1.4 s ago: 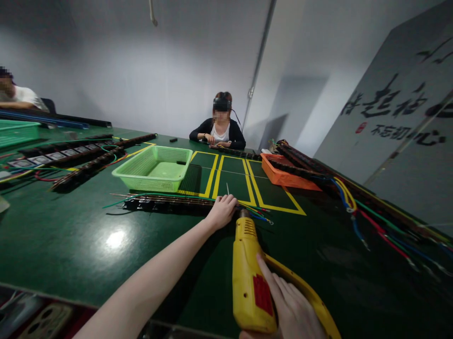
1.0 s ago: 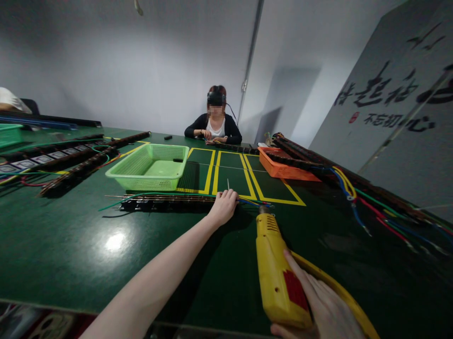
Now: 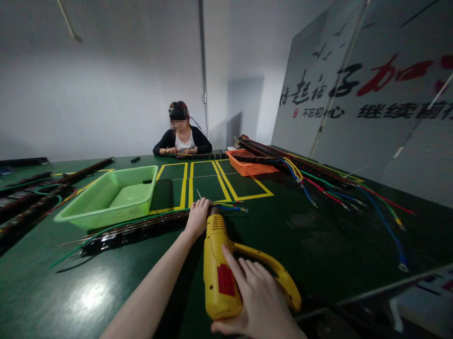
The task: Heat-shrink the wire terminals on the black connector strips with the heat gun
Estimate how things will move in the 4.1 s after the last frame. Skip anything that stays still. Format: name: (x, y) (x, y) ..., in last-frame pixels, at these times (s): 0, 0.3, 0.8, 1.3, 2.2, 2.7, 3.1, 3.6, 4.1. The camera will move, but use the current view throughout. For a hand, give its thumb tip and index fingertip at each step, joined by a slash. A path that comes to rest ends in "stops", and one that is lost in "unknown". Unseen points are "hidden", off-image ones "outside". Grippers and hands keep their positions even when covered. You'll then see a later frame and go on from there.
yellow heat gun: (224, 267) (235, 267) (256, 265) (246, 264) (236, 271) (254, 259) (238, 264) (222, 267) (245, 261)
right hand: (214, 337)/(224, 245) (229, 336)/(235, 245) (254, 322)/(257, 242) (238, 322)/(247, 244) (231, 335)/(237, 244) (250, 309)/(258, 238) (228, 320)/(242, 244) (208, 333)/(224, 244) (242, 321)/(246, 237)

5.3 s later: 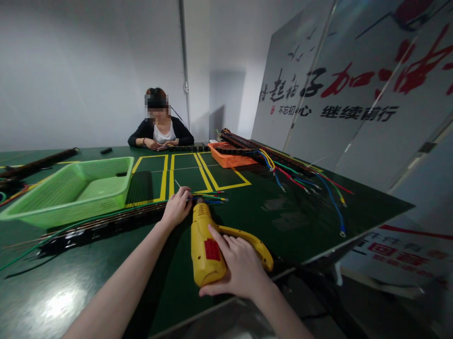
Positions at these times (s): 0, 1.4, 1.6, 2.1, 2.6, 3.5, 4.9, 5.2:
yellow heat gun: (208, 245) (235, 240) (235, 240) (228, 241) (211, 243) (238, 237) (221, 237) (230, 237)
black connector strip with colored wires: (117, 223) (119, 224) (120, 223) (123, 222) (120, 223) (122, 223) (127, 220) (128, 219)
left hand: (191, 199)/(192, 198) (195, 195)/(195, 196) (198, 195)/(198, 198) (200, 193)/(199, 195) (200, 190)/(200, 196) stops
right hand: (200, 296)/(211, 225) (229, 284)/(238, 222) (229, 284)/(237, 220) (228, 290)/(230, 217) (203, 292)/(212, 222) (232, 277)/(240, 217) (212, 284)/(224, 217) (221, 281)/(233, 217)

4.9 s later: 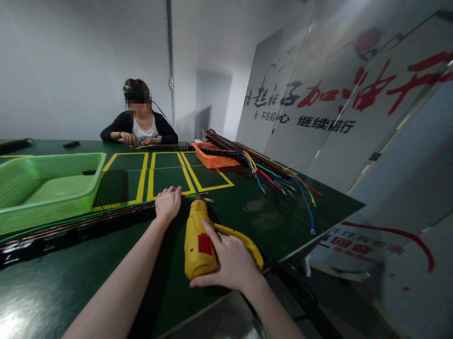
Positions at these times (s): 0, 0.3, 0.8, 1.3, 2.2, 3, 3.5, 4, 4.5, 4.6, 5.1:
yellow heat gun: (202, 240) (211, 239) (196, 238) (194, 239) (201, 239) (193, 241) (209, 241) (197, 239) (194, 240) (199, 240) (214, 238)
black connector strip with colored wires: (92, 225) (93, 224) (99, 224) stops
right hand: (190, 291)/(205, 219) (200, 286)/(215, 219) (181, 289)/(201, 218) (178, 287)/(198, 218) (185, 289)/(206, 219) (176, 291)/(197, 221) (196, 291)/(213, 221) (179, 291)/(203, 220) (178, 292)/(200, 219) (185, 293)/(203, 219) (201, 281)/(218, 218)

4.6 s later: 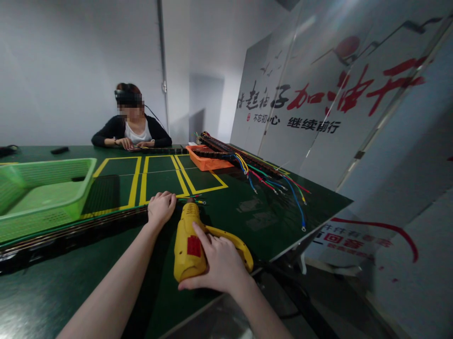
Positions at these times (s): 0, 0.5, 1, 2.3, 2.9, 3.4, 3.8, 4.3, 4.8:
yellow heat gun: (192, 242) (207, 239) (194, 240) (183, 250) (183, 250) (183, 250) (177, 250) (174, 252) (166, 253)
black connector strip with colored wires: (88, 232) (89, 231) (89, 230) (66, 240) (76, 238) (70, 238) stops
left hand: (175, 195)/(174, 201) (177, 195)/(176, 201) (176, 196)/(177, 197) (158, 199)/(164, 196) (171, 195)/(175, 197) (167, 199)/(166, 201) (165, 199)/(167, 201) (167, 202)/(165, 201) (164, 198)/(165, 200)
right hand: (177, 296)/(196, 221) (194, 282)/(210, 220) (180, 288)/(200, 221) (171, 305)/(185, 228) (171, 305)/(186, 229) (171, 314)/(186, 229) (160, 313)/(180, 229) (158, 315)/(179, 229) (148, 316)/(172, 231)

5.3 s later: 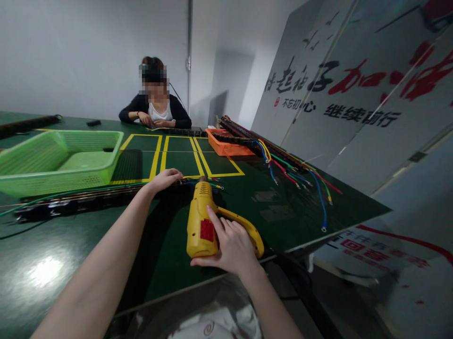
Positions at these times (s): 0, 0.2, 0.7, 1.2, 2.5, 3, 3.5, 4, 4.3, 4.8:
yellow heat gun: (205, 221) (215, 218) (198, 222) (180, 223) (202, 224) (177, 230) (159, 228) (167, 228) (167, 228) (178, 221)
left hand: (182, 176)/(182, 178) (182, 176)/(182, 179) (183, 176)/(184, 180) (187, 172)/(183, 178) (188, 171)/(184, 173) (179, 160)/(183, 168) stops
right hand: (189, 269)/(210, 206) (199, 261)/(220, 204) (180, 266)/(204, 205) (162, 272)/(186, 205) (186, 273)/(208, 208) (157, 284)/(182, 210) (141, 285)/(166, 208) (167, 201)/(179, 199) (164, 195)/(178, 214) (177, 194)/(189, 211)

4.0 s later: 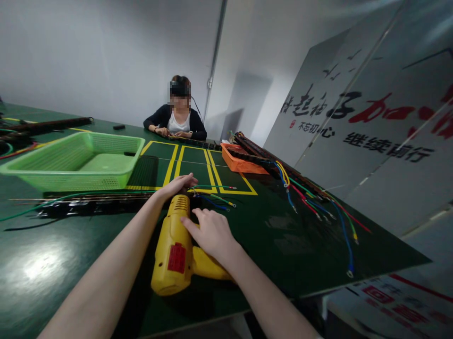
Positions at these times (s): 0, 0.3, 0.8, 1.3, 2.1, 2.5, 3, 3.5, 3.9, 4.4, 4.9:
yellow heat gun: (176, 246) (175, 246) (187, 239) (201, 238) (227, 229) (226, 231) (198, 234) (197, 231) (221, 222) (224, 223) (205, 231)
black connector strip with colored wires: (115, 202) (117, 203) (121, 202) (125, 203) (121, 203) (123, 204) stops
left hand: (195, 173)/(197, 182) (196, 173)/(196, 183) (196, 174)/(198, 183) (200, 177)/(201, 185) (202, 187)/(200, 185) (195, 189)/(200, 186) (196, 189)/(201, 184) (198, 192)/(201, 184) (200, 191)/(201, 184) stops
right hand: (180, 216)/(190, 214) (178, 210)/(186, 230) (190, 209)/(198, 229) (205, 212)/(211, 228) (231, 218)/(234, 221) (228, 218)/(232, 221) (203, 220)/(209, 221) (203, 219)/(208, 219) (227, 214)/(230, 215) (229, 215)/(233, 215) (210, 219)/(215, 219)

